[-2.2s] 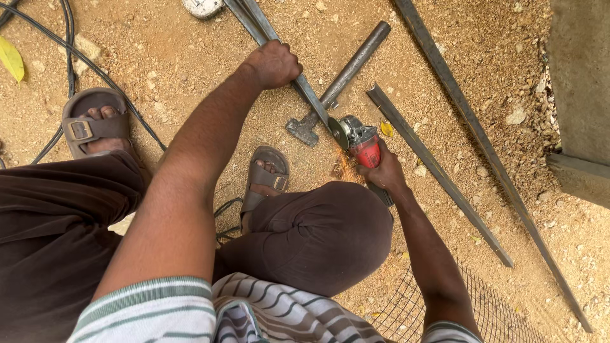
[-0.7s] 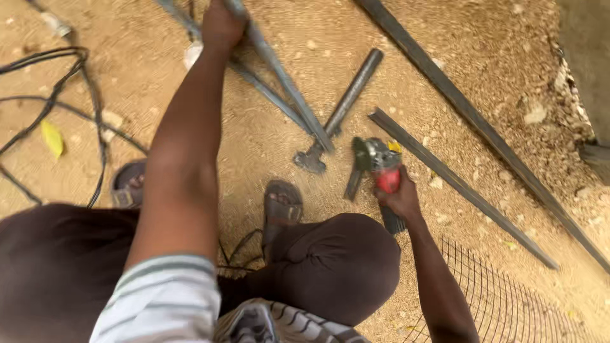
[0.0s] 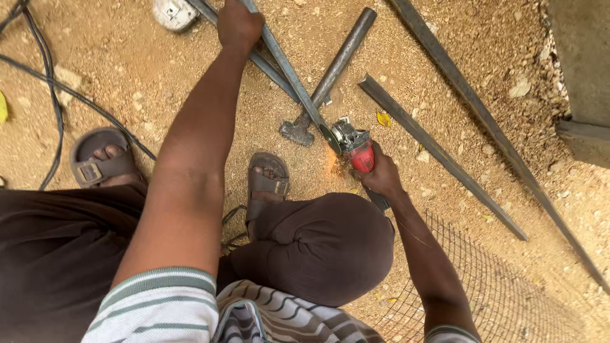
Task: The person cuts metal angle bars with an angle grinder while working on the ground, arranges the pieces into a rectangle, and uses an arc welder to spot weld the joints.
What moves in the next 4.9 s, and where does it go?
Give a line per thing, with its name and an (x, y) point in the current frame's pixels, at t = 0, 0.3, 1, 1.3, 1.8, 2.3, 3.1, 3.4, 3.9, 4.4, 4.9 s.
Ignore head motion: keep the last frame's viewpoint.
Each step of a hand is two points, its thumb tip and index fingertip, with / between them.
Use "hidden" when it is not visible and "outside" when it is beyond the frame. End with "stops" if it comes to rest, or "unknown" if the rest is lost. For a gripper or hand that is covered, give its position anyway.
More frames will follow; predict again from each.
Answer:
left hand: (257, 18)/(244, 7) (256, 16)/(251, 16) unknown

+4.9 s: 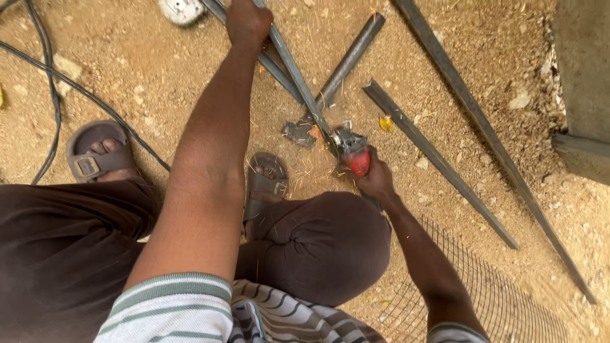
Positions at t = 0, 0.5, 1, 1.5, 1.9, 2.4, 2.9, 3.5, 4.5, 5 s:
red angle grinder: (356, 157) (357, 156) (383, 170) (394, 171) (395, 155) (401, 157) (391, 158) (377, 159) (391, 160) (386, 164)
grey metal angle bar: (291, 65) (290, 61) (273, 19) outside outside outside outside outside outside hidden
grey metal angle bar: (273, 70) (273, 70) (273, 70) (273, 70) (273, 70) outside (234, 20) (224, 22) outside (301, 24)
left hand: (260, 10)/(255, 11) (264, 12)/outside outside outside outside (237, 19)/(243, 10) (273, 62)/(276, 60) outside outside (307, 42)/(293, 11)
right hand: (348, 174)/(367, 145) (349, 167)/(368, 144) (367, 186)/(388, 166) (378, 183)/(397, 169) (378, 167)/(397, 152) (386, 168)/(406, 151) (375, 169)/(401, 145) (360, 174)/(387, 146) (373, 170)/(397, 152) (369, 176)/(392, 154)

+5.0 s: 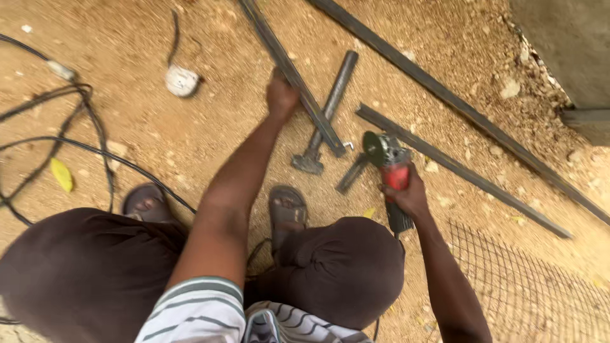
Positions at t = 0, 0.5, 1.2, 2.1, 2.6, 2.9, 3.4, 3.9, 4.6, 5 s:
red angle grinder: (394, 172) (376, 178) (374, 170) stops
grey metal angle bar: (291, 74) (302, 97) (305, 98) (309, 104) stops
right hand: (381, 187)/(398, 162) (369, 197)/(385, 167) (368, 188)/(385, 159) (366, 185)/(384, 153) (367, 187)/(385, 155) (367, 188)/(384, 158) (366, 187)/(384, 157) (365, 186)/(385, 156) (365, 188)/(383, 158) (364, 187)/(380, 159)

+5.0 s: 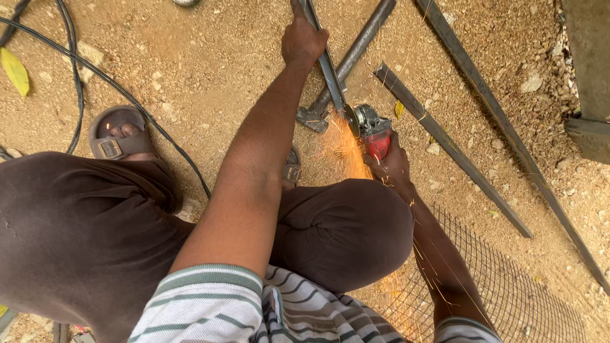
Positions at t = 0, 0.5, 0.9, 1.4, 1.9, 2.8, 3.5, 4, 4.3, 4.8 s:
red angle grinder: (376, 139) (375, 139) (375, 141) (372, 144) (374, 140) (374, 143) (416, 172) (416, 177) (408, 183) (416, 184)
grey metal angle bar: (323, 55) (324, 56) (323, 55) (321, 53) (320, 53) (320, 51) (304, 8) outside outside outside
left hand: (324, 33)/(290, 1) (324, 35)/(292, 2) (323, 36)/outside (321, 31)/outside (324, 32)/outside (323, 37)/(288, 1) (364, 137)/(357, 111) (341, 37)/(355, 16) outside outside
right hand: (365, 159)/(387, 133) (367, 159)/(387, 133) (367, 157)/(388, 132) (363, 160)/(385, 136) (362, 155)/(385, 132) (363, 155)/(384, 133) (409, 172)/(412, 167) (410, 179)/(403, 171) (403, 187)/(396, 177) (410, 189)/(404, 176)

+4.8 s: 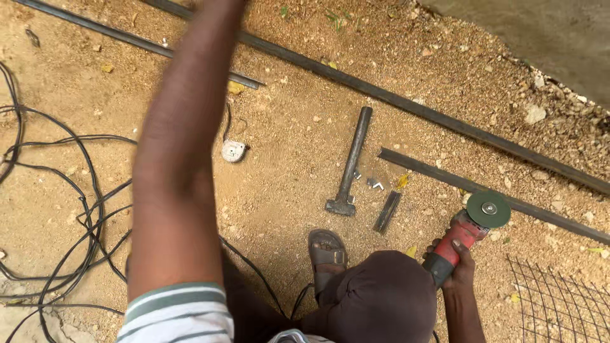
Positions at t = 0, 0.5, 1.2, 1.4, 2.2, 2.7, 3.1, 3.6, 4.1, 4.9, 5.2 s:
red angle grinder: (460, 238) (462, 238) (456, 236) (447, 220) (402, 214) (395, 208) stops
grey metal angle bar: (286, 86) (293, 44) (306, 79) (306, 79) (313, 132) (315, 122) (310, 124) (308, 128) stops
left hand: (287, 10)/(278, 10) outside (335, 130)/(316, 132) (352, 155)/(343, 154) (325, 142)/(323, 142) (331, 142)/(326, 144) stops
right hand: (455, 244)/(447, 234) (454, 244)/(447, 234) (448, 240)/(444, 233) (437, 227)/(447, 214) (396, 230)/(410, 204) (392, 228)/(405, 197) stops

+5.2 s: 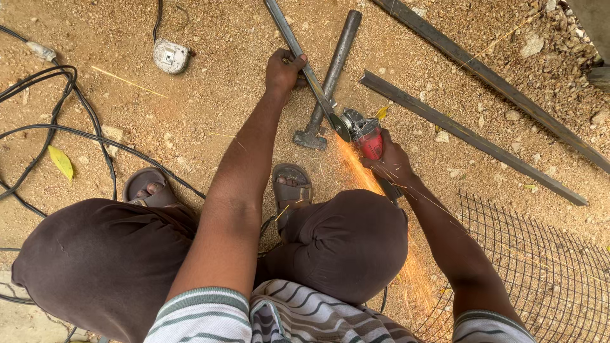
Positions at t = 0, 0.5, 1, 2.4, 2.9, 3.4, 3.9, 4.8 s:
red angle grinder: (368, 141) (368, 141) (369, 142) (369, 145) (367, 140) (371, 151) (432, 157) (432, 248)
grey metal angle bar: (299, 57) (302, 57) (303, 59) (304, 57) (301, 53) (298, 51) outside outside
left hand: (304, 56)/(298, 59) (305, 55)/(298, 58) (305, 57)/(296, 57) (306, 56)/(298, 58) (306, 56)/(299, 56) (302, 53)/(295, 55) outside (335, 239)/(365, 276)
right hand: (361, 162)/(379, 128) (361, 164)/(380, 129) (361, 162)/(380, 127) (363, 166)/(380, 134) (359, 160)/(378, 128) (365, 171)/(380, 141) (417, 161)/(439, 146) (434, 261)/(429, 218)

